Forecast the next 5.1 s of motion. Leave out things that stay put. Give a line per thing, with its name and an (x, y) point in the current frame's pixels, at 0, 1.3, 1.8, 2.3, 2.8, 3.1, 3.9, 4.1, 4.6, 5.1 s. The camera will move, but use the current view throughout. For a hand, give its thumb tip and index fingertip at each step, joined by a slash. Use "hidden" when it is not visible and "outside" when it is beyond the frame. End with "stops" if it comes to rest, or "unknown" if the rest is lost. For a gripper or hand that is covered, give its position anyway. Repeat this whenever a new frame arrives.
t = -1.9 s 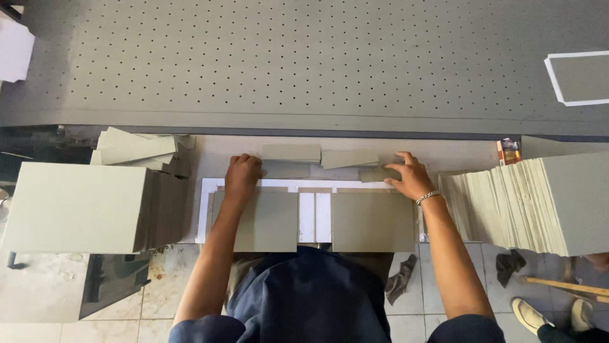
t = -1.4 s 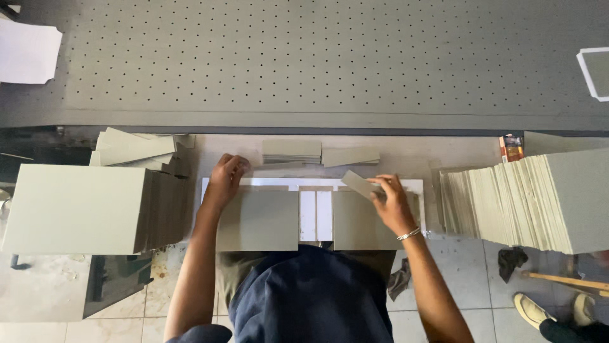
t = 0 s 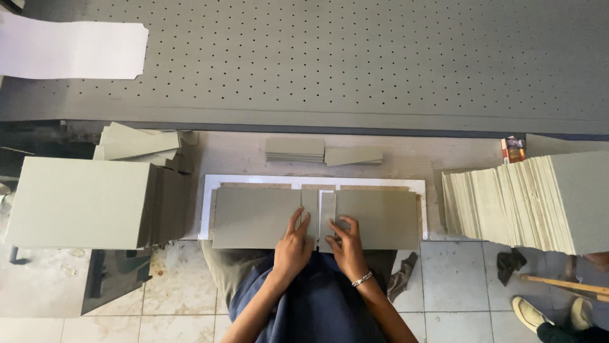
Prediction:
red cover sheet with white back: (69, 50) (69, 50) (69, 50) (69, 50) (69, 50) (210, 7) (510, 101) (401, 169) (342, 218) (343, 219)
left hand: (308, 242)/(309, 216) (315, 227)/(312, 198) (308, 212)/(311, 196) (278, 190)/(265, 171) (282, 190)/(261, 168) (286, 196)/(258, 165) (226, 137)/(222, 127) (184, 171)/(160, 148) (192, 197)/(197, 190) (197, 200)/(204, 188)
right hand: (328, 238)/(329, 222) (317, 227)/(324, 194) (333, 208)/(337, 188) (349, 163)/(354, 154) (298, 100)/(301, 63) (304, 96)/(290, 89) (589, 54)/(597, 52) (500, 131)/(500, 113) (423, 210)/(423, 202) (424, 213)/(421, 199)

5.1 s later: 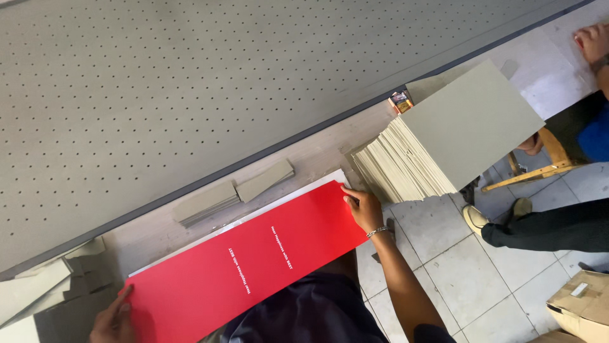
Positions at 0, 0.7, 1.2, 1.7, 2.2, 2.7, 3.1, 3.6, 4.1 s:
red cover sheet with white back: (253, 261) (217, 285) (208, 295) (201, 291) (195, 281) (210, 280) (204, 285) (222, 280) (209, 266)
left hand: (125, 307)/(127, 289) (149, 303)/(148, 279) (147, 303)/(151, 275) (160, 291)/(149, 276) (163, 278)/(140, 270) (200, 261)/(171, 250) (176, 268)/(156, 256) (264, 287)/(252, 262) (191, 268)/(197, 259)
right hand: (349, 199)/(342, 187) (346, 196)/(346, 186) (347, 194)/(346, 185) (318, 198)/(320, 188) (291, 216)/(294, 189) (299, 210)/(310, 181) (208, 290)/(193, 264) (288, 272)/(271, 246) (315, 210)/(307, 205)

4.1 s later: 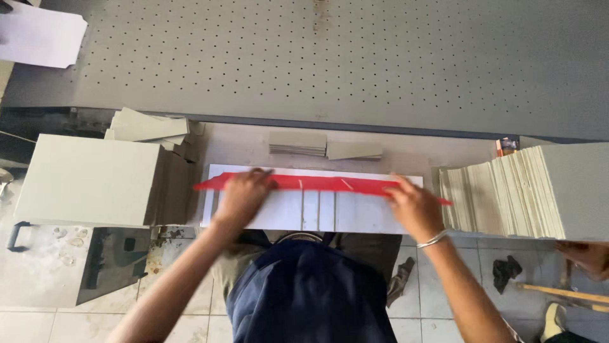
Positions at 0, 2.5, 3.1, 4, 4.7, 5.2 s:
red cover sheet with white back: (322, 185) (488, 57) stops
large grey cardboard panel: (582, 192) outside (375, 223) (374, 217) (372, 210) (378, 217)
large grey cardboard panel: (88, 180) (88, 180) (88, 180) (88, 180) (93, 186) (224, 197)
left hand: (269, 189)/(277, 185) (270, 211)/(260, 193) (269, 211)/(262, 195) (258, 214)/(254, 199) (111, 236)/(107, 205) (247, 240)/(263, 222)
right hand: (390, 202)/(385, 194) outside/(608, 229) (367, 244)/(355, 241) (363, 247)/(351, 233) (357, 242)/(357, 224) (352, 248)/(353, 236)

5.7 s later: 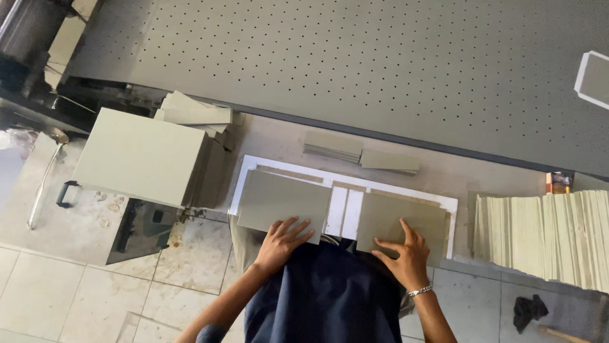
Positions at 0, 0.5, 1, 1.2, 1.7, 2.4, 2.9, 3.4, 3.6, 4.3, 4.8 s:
narrow grey cardboard strip: (333, 143) (333, 143) (333, 143) (340, 144) (335, 148) (338, 213) stops
narrow grey cardboard strip: (390, 161) (390, 161) (390, 161) (388, 162) (387, 168) (352, 218) stops
left hand: (298, 241)/(311, 231) (314, 234)/(319, 212) (320, 190)/(323, 181) (320, 149)/(325, 136) (320, 179)/(327, 150) (336, 231)/(338, 211) (339, 229)/(337, 211) (339, 228)/(340, 205) (338, 226)/(341, 197) (339, 222)/(344, 196) (327, 209)/(322, 189)
right hand: (374, 253)/(376, 243) (374, 233)/(384, 225) (380, 203)/(381, 193) (389, 181)/(391, 155) (385, 186)/(393, 165) (346, 229)/(355, 212) (346, 229)/(353, 211) (351, 220)/(357, 207) (350, 217)/(357, 193) (348, 217)/(358, 193) (369, 219)/(379, 203)

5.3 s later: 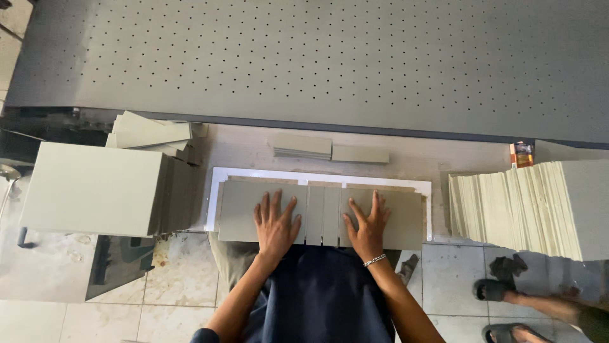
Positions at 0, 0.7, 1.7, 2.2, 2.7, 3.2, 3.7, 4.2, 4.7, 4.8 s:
left hand: (299, 216)/(295, 199) (318, 214)/(318, 195) (296, 212)/(286, 192) (267, 193)/(247, 170) (260, 210)/(257, 211) (259, 209)/(259, 224) (274, 230)/(273, 229) (258, 227)/(253, 235) (173, 204)/(173, 205) (155, 195)/(155, 194)
right hand: (345, 217)/(350, 201) (327, 217)/(334, 193) (349, 211)/(385, 185) (349, 210)/(386, 185) (376, 215)/(380, 215) (387, 212)/(384, 223) (385, 206)/(383, 194) (376, 210)/(373, 206) (395, 198)/(392, 199) (398, 191)/(395, 193)

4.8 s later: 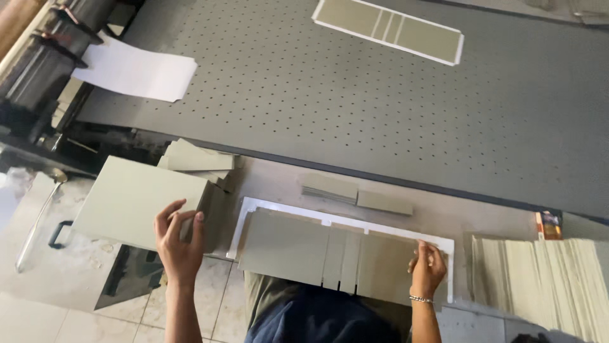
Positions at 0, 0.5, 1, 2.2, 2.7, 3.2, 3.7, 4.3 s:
red cover sheet with white back: (135, 71) (135, 71) (135, 71) (338, 179) (434, 222) (362, 273) (372, 260) (362, 257)
left hand: (200, 216)/(199, 215) (209, 194)/(188, 178) (201, 186)/(185, 170) (292, 178)/(292, 174) (258, 187)/(270, 189) (233, 231)/(245, 239) (243, 224)/(255, 218) (235, 221)/(252, 215)
right hand: (421, 242)/(417, 244) (296, 154)/(296, 150) (232, 132)/(224, 102) (434, 191)/(448, 204) (540, 210)/(540, 194) (448, 264)/(444, 251) stops

